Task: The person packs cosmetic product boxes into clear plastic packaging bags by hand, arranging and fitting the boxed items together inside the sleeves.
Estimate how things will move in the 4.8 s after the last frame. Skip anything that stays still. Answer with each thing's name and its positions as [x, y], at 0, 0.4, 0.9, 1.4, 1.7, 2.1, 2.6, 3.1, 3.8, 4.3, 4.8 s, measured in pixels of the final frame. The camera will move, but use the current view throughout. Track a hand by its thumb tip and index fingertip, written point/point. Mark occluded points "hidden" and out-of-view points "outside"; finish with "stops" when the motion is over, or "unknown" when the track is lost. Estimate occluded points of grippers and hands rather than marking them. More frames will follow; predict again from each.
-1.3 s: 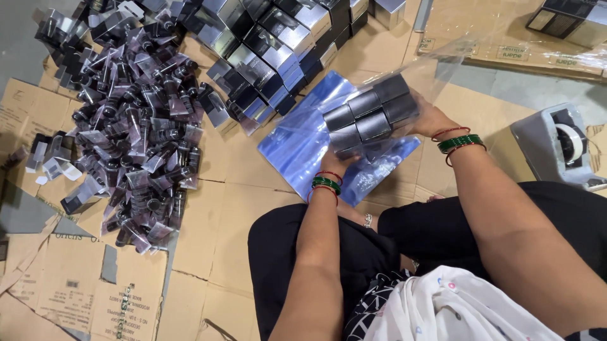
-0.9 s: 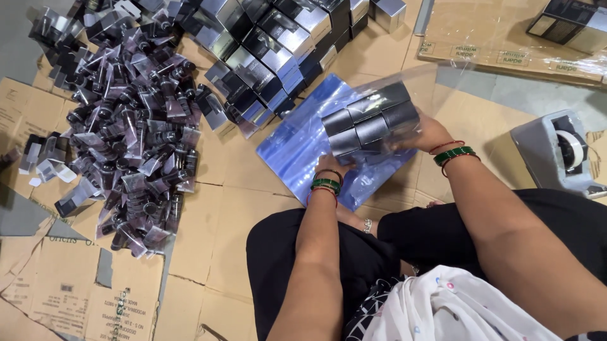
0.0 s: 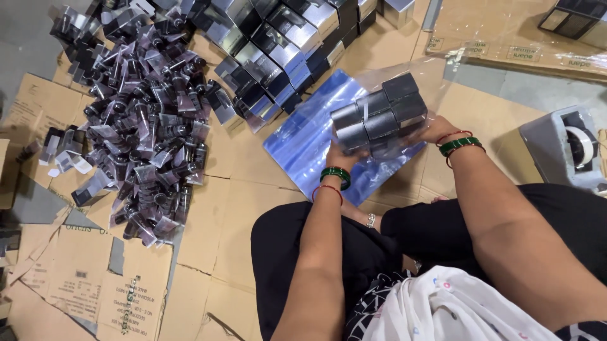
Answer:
clear plastic bag of black and silver boxes: [379, 116] [379, 117] [381, 115] [380, 116] [379, 115] [380, 117] [383, 116] [382, 116] [382, 99] [390, 132] [390, 139]
left hand: [367, 153]/[343, 125] [367, 161]/[340, 129] [367, 164]/[337, 126] [370, 161]/[320, 125] [371, 153]/[331, 124] [371, 155]/[336, 126] [371, 158]/[351, 137] [370, 159]/[348, 148] [368, 136]/[349, 139] [332, 122]/[328, 149] [334, 111]/[338, 145]
right hand: [407, 145]/[405, 123] [403, 151]/[404, 125] [409, 149]/[413, 117] [409, 140]/[423, 84] [406, 136]/[418, 95] [404, 143]/[421, 92] [403, 145]/[403, 124] [401, 150]/[404, 128] [397, 114]/[411, 107] [445, 80]/[438, 105] [424, 118]/[443, 130]

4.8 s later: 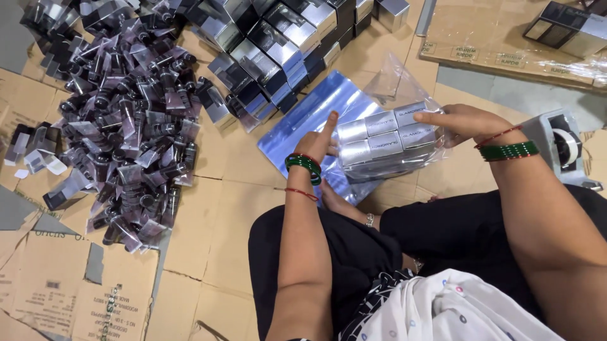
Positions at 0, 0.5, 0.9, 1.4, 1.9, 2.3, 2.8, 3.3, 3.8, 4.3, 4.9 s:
clear plastic bag of black and silver boxes: [388, 140] [390, 140] [393, 133] [385, 133] [384, 133] [379, 135] [380, 132] [380, 133] [380, 130] [382, 124] [346, 129]
left hand: [334, 111]/[335, 146] [342, 141]/[323, 130] [309, 123]/[312, 114] [301, 115]/[305, 108] [296, 130]/[295, 122] [324, 148]/[322, 132] [333, 141]/[329, 130] [341, 141]/[337, 128] [342, 134]/[339, 130] [321, 118]/[324, 118] [326, 108]/[328, 104]
right hand: [421, 120]/[438, 132] [471, 109]/[474, 93] [504, 76]/[501, 72] [495, 75]/[493, 72] [493, 81]/[496, 78] [479, 78]/[481, 73] [472, 66]/[476, 71] [473, 68]/[476, 74] [471, 70]/[473, 77] [451, 80]/[477, 49] [488, 73]/[494, 60]

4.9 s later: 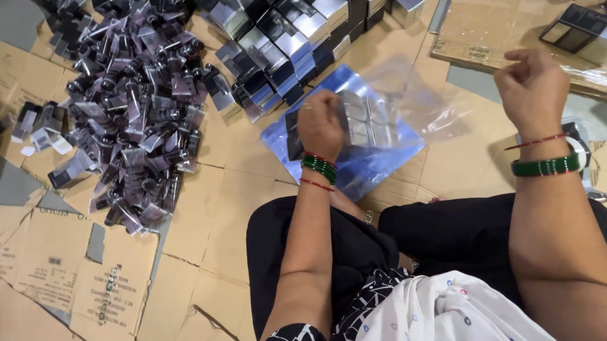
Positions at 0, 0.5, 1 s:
clear plastic bag of black and silver boxes: [351, 125] [335, 135] [346, 134]
left hand: [331, 102]/[333, 99] [390, 110]/[388, 105] [298, 122]/[295, 109]
right hand: [500, 73]/[508, 59] [393, 118]/[401, 107] [407, 108]/[410, 111]

